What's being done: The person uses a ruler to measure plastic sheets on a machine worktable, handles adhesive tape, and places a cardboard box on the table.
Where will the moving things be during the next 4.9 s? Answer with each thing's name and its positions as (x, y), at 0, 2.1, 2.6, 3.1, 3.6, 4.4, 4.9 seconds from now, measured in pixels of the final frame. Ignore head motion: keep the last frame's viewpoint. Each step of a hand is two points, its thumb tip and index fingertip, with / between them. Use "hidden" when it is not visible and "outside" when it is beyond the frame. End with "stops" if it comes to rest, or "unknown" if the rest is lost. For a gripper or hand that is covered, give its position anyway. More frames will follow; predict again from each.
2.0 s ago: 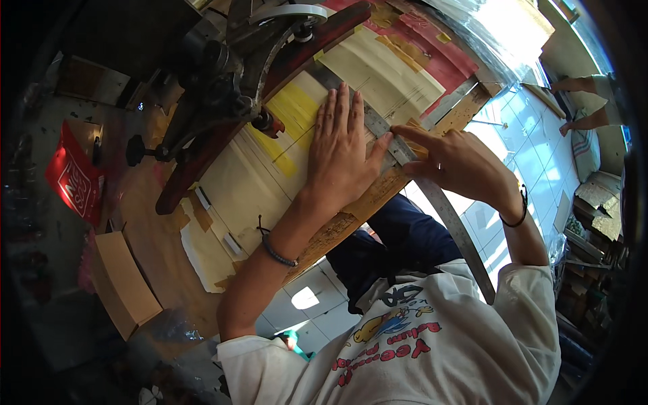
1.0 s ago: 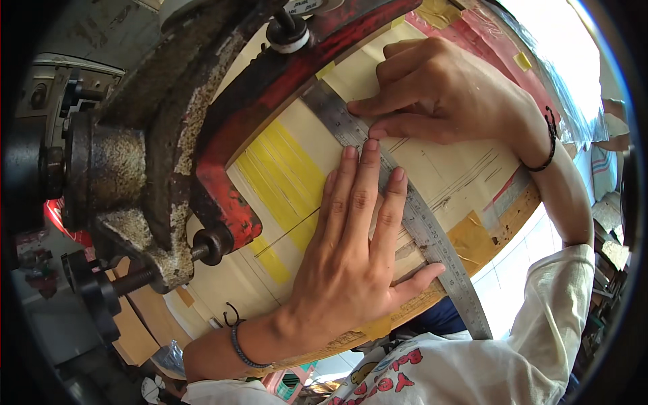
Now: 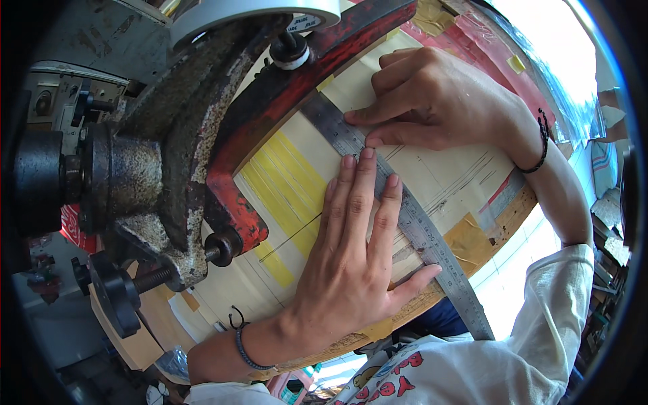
long steel ruler: (430, 243) (435, 237) (470, 247) (480, 250) (483, 291) hidden hidden
left hand: (429, 269)/(392, 175) (421, 233)/(397, 163) (450, 215)/(421, 148) (469, 233)/(453, 180) (467, 267)/(463, 228) (463, 297)/(466, 255) (465, 296)/(466, 255)
right hand: (379, 135)/(364, 120) (486, 214)/(472, 167) (502, 210)/(497, 160) (511, 188)/(506, 166) outside (287, 69)/(292, 75) (318, 43)/(311, 49)

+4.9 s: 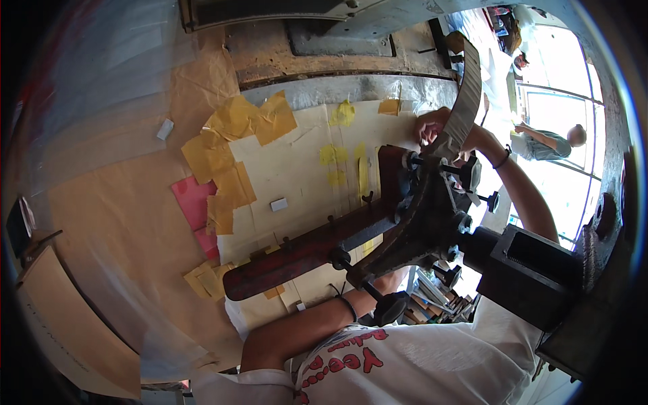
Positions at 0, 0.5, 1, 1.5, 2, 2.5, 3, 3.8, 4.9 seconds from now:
long steel ruler: hidden (413, 274) (408, 248) (409, 248) (408, 248) hidden hidden (406, 245) (403, 255)
left hand: (402, 275)/(404, 256) (411, 253)/(410, 236) (405, 238)/(409, 207) (404, 247)/(417, 220) (400, 249)/(416, 221) unknown
right hand: (438, 161)/(426, 148) (459, 144)/(450, 127) (440, 99)/(432, 77) (406, 108)/(392, 94) (402, 117)/(391, 107) (407, 141)/(405, 131) (405, 138)/(402, 128) (401, 142)/(392, 128) (417, 151)/(402, 139)

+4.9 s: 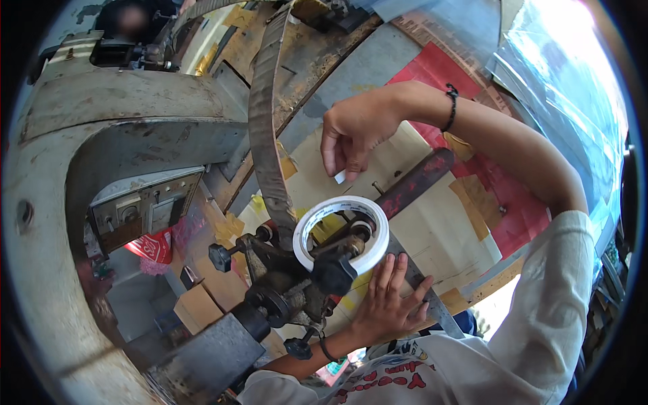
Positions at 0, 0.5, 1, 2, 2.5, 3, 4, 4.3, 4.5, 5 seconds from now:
long steel ruler: (430, 299) (437, 303) (440, 307) (445, 324) (445, 323) (445, 322) (442, 313) stops
small white tape piece: (340, 177) (351, 194) (359, 194) hidden hidden hidden hidden hidden hidden hidden
right hand: (352, 182)/(335, 176) (365, 190)/(352, 188) (373, 191)/(358, 189) (363, 193)/(353, 199) (361, 192)/(348, 196) (362, 190)/(351, 195) (355, 197)/(346, 199) (356, 198)/(347, 198) (364, 197)/(355, 200) (356, 198)/(347, 203)

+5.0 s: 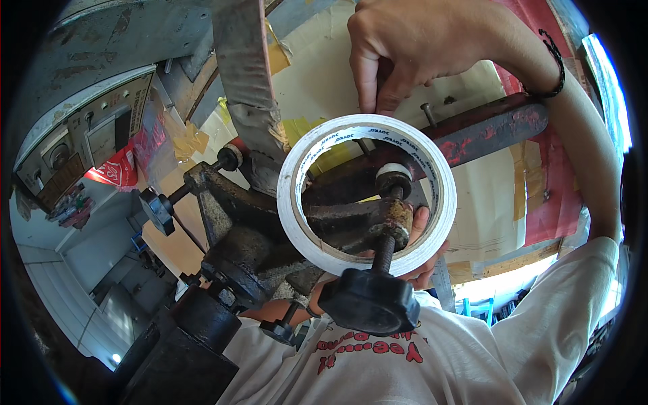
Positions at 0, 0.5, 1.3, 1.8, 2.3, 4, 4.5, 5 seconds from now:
long steel ruler: (442, 280) (441, 279) (442, 277) (435, 270) hidden (435, 226) (444, 246) (452, 246)
right hand: (390, 125)/(370, 129) (401, 123)/(389, 124) (373, 129)/(376, 123) (381, 120)/(369, 116) (341, 113)/(396, 94) outside unknown

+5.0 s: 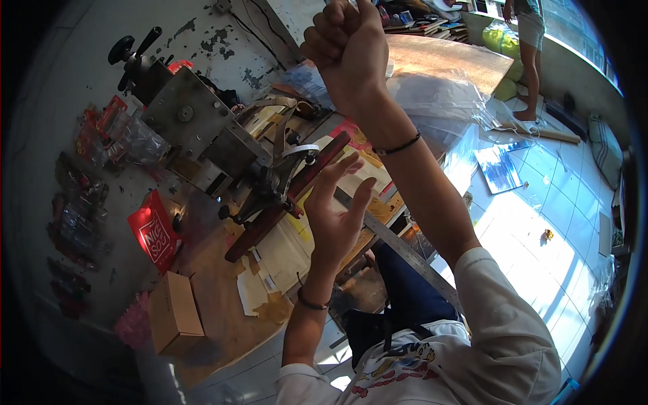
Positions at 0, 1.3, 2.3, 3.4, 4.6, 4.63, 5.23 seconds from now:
long steel ruler: (397, 244) (397, 244) (397, 244) (397, 244) (397, 221) (397, 221) (403, 227)
left hand: (370, 180)/(360, 157) (331, 163)/(361, 150) (286, 187)/(305, 154) (205, 307)/(193, 300) (324, 301)/(319, 303) (323, 300)/(318, 304) (351, 215)/(344, 205)
right hand: outside/(337, 23) (205, 34)/(203, 65) (180, 91)/(189, 117) (394, 109)/(395, 121) (405, 240)/(413, 256) (404, 240)/(412, 255) (416, 240)/(424, 253)

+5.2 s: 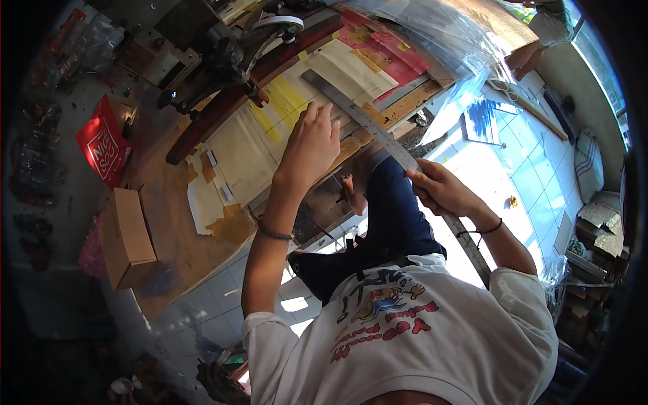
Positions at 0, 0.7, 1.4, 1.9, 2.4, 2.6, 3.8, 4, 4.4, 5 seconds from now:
long steel ruler: (393, 147) (426, 138) (421, 138) (417, 141) (417, 138) (420, 137) (310, 178) (313, 186) (296, 213) (275, 216)
left hand: (336, 121)/(327, 108) (319, 77)/(286, 71) (316, 70)/(290, 66) (315, 70)/(288, 64) (317, 71)/(294, 65) (316, 71)/(295, 63) (165, 128)/(168, 130) (188, 123)/(192, 125) (200, 179)/(195, 168) (249, 211)/(238, 176)
right hand: (410, 167)/(414, 183) (447, 183)/(445, 189) (444, 188)/(443, 196) (441, 192)/(439, 199) (442, 194)/(440, 200) (443, 192)/(440, 198) (369, 238)/(364, 202) (357, 251)/(356, 214) (318, 272)/(329, 243) (300, 268)/(308, 240)

